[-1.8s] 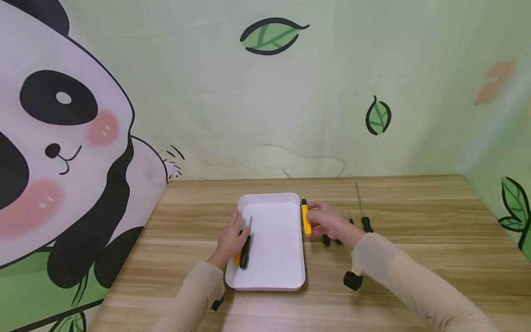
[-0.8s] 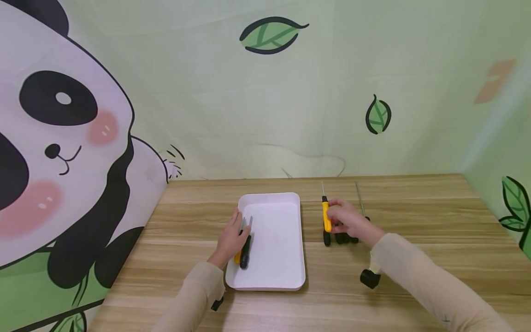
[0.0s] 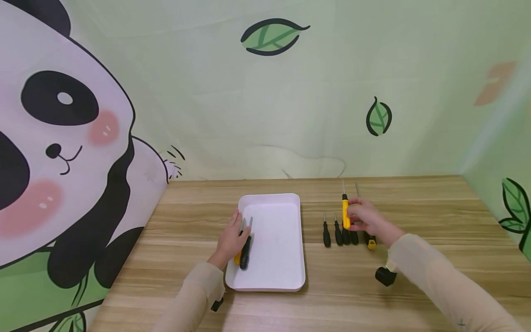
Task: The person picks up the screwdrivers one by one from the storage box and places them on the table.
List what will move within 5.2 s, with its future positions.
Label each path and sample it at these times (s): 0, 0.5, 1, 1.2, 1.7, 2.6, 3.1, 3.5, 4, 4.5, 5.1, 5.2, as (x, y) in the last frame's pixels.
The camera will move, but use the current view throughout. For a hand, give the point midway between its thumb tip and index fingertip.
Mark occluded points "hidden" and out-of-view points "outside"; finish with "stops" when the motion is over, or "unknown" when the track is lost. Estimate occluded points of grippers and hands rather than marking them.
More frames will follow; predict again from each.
yellow-handled screwdriver: (345, 210) (358, 209) (369, 211) (372, 213) (379, 222) (379, 227) (380, 229) stops
right hand: (337, 204) (348, 204) (358, 206) (361, 208) (367, 217) (369, 223) (371, 223) stops

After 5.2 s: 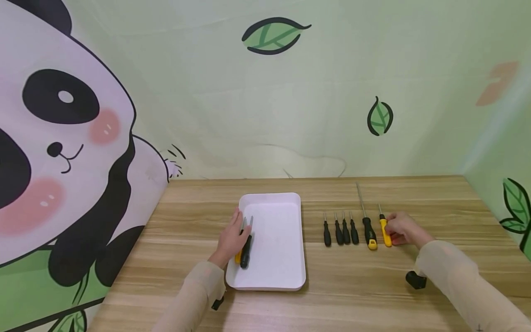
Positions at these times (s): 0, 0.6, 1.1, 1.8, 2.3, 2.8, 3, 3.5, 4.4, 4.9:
right hand: (375, 223) (375, 214) (363, 208) (344, 207) (329, 211) (311, 218) (305, 218) (292, 221) (271, 225) (264, 226)

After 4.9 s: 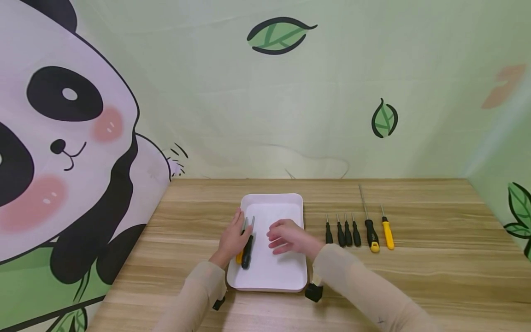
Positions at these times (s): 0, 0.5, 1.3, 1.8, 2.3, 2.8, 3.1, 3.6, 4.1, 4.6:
right hand: (266, 226) (260, 228) (253, 231) (250, 233) (248, 235) (244, 243) stops

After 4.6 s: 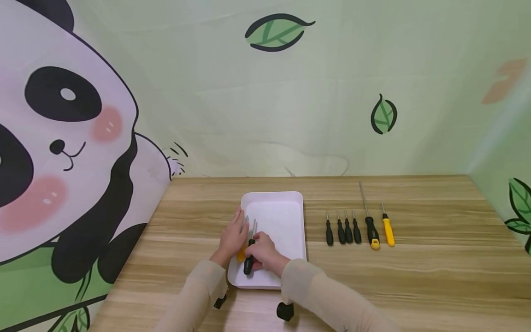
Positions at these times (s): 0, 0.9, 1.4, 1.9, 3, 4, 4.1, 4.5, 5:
black-handled medium screwdriver: (251, 252) (258, 244) (271, 236) (284, 235) (318, 226) (345, 218) (348, 217) (359, 214) (371, 214)
right hand: (248, 240) (255, 232) (267, 225) (278, 224) (311, 216) (335, 208) (338, 207) (348, 204) (359, 203)

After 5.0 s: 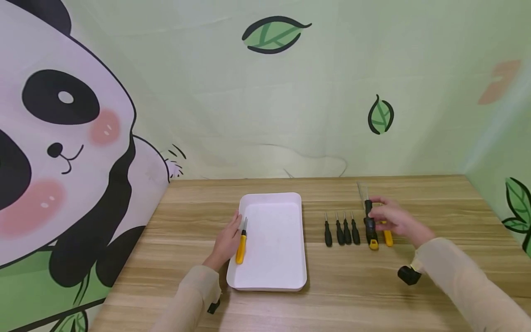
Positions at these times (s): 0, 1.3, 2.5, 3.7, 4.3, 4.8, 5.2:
black-handled medium screwdriver: (369, 214) (393, 218) (397, 224) (398, 226) (396, 227) (396, 232) (396, 232)
right hand: (357, 203) (380, 209) (385, 216) stops

